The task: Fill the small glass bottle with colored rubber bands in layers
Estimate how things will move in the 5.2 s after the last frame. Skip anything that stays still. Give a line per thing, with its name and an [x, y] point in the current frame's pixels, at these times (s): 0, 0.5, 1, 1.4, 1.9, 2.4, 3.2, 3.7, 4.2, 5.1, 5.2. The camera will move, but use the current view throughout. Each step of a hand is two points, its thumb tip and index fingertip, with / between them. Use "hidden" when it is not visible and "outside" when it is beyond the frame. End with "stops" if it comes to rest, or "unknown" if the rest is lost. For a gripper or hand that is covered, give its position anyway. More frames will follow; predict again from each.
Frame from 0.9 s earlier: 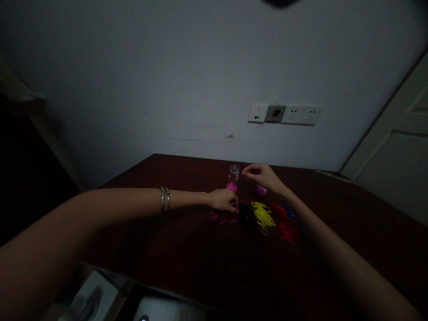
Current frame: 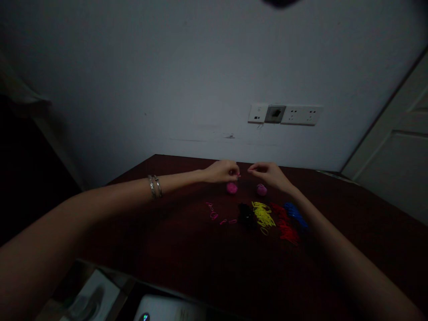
small clump of pink rubber bands: [239, 176] [237, 163] [235, 168] hidden hidden hidden hidden hidden hidden hidden hidden
bunch of pink rubber bands: [216, 216] [216, 216] [216, 216] [216, 216] [217, 216] [219, 218] [215, 219] [218, 205] [237, 161] hidden hidden
left hand: [235, 179]/[237, 179] [235, 163]/[237, 165] [234, 167]/[237, 169] [233, 162]/[230, 165] [209, 207]/[213, 204] [214, 211]/[216, 214] [208, 198]/[213, 197] [214, 195]/[218, 195] stops
right hand: [251, 172]/[249, 173] [251, 176]/[250, 177] [252, 190]/[247, 192] [245, 207]/[238, 208] [240, 221]/[231, 220] [228, 220]/[222, 220] [220, 219]/[213, 222] [224, 207]/[218, 208] [236, 161]/[236, 160] [237, 165]/[237, 164] [238, 165]/[238, 164]

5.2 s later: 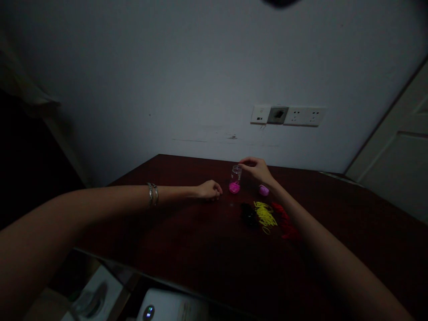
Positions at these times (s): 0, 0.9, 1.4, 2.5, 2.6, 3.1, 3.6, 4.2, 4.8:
pile of black rubber bands: [249, 216] [249, 216] [246, 215] [244, 214] [242, 213] [243, 215] [244, 217] [243, 215] [238, 214]
left hand: [217, 196]/[222, 195] [251, 215]/[252, 208] [243, 213]/[245, 212] [247, 210]/[248, 210] [244, 210]/[245, 209] [237, 208]/[236, 208] [237, 210]/[234, 209] [238, 206]/[234, 208] [226, 190]/[225, 193]
right hand: [240, 165]/[240, 164] [257, 166]/[255, 167] [259, 167]/[257, 169] [264, 172]/[261, 174] [264, 181]/[261, 183] [267, 224]/[262, 227] [263, 224]/[262, 228] [252, 215]/[249, 213] [246, 221]/[242, 217]

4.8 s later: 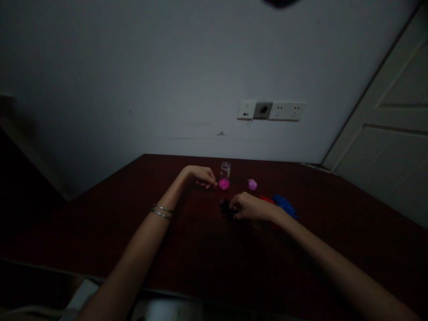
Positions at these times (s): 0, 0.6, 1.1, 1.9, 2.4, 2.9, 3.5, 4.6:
left hand: [216, 187]/[215, 191] [211, 172]/[211, 175] [210, 172]/[211, 175] [210, 173]/[211, 177] [211, 174]/[210, 180] [227, 213]/[229, 202] [217, 199]/[222, 198] [225, 164]/[228, 163]
right hand: [237, 217]/[232, 213] [235, 203]/[230, 202] [234, 165]/[230, 164] [228, 162]/[226, 162] [234, 166]/[236, 168] [240, 172]/[243, 173] stops

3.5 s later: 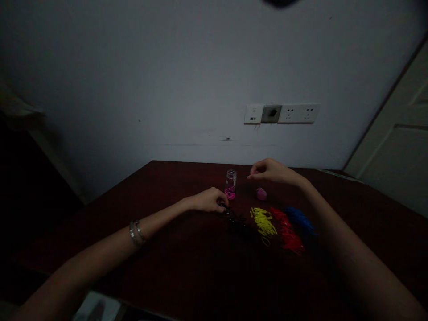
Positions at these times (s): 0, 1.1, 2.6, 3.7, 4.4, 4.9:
left hand: [224, 210]/[229, 209] [231, 172]/[235, 171] [214, 175]/[215, 181] [214, 176]/[216, 182] [216, 177]/[218, 180] [233, 191]/[235, 185]
right hand: [249, 179]/[252, 180] [249, 179]/[253, 181] [238, 225]/[233, 225] [233, 172]/[232, 170] [234, 166]/[233, 167] [245, 183]/[241, 183]

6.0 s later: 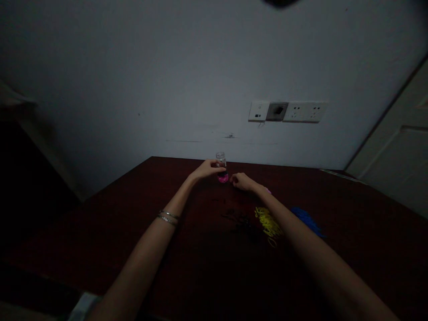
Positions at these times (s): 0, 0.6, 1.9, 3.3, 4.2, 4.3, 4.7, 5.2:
small glass bottle: [222, 168] [233, 179] stops
left hand: [226, 170]/[225, 168] [236, 183]/[234, 179] [214, 204]/[217, 205] [227, 193]/[225, 182] [240, 192]/[236, 181] [240, 192]/[236, 180] [235, 186]/[231, 177] [229, 222]/[234, 208]
right hand: [236, 185]/[230, 184] [246, 204]/[238, 204] [264, 228]/[252, 228] [247, 212]/[240, 212] [240, 166]/[237, 167] [239, 166]/[236, 167] [243, 165]/[239, 166] [252, 223]/[240, 214]

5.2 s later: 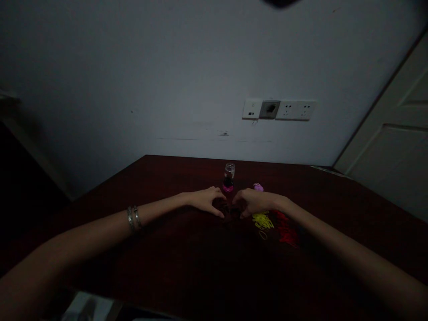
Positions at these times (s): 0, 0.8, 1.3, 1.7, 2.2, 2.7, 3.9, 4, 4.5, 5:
left hand: [222, 218]/[228, 204] [218, 203]/[221, 204] [226, 161]/[227, 163] [229, 163]/[231, 164] [224, 153]/[223, 159] [206, 169]/[209, 177] [208, 170]/[210, 179] [208, 170]/[210, 179] [215, 191]/[214, 191] [219, 197]/[220, 198]
right hand: [244, 218]/[233, 210] [243, 216]/[237, 216] [243, 215]/[235, 215] [243, 216]/[235, 216] [243, 216]/[237, 216] [243, 211]/[237, 211] [232, 162]/[230, 161] [233, 161]/[230, 161] [254, 205]/[248, 207] [252, 232]/[240, 229]

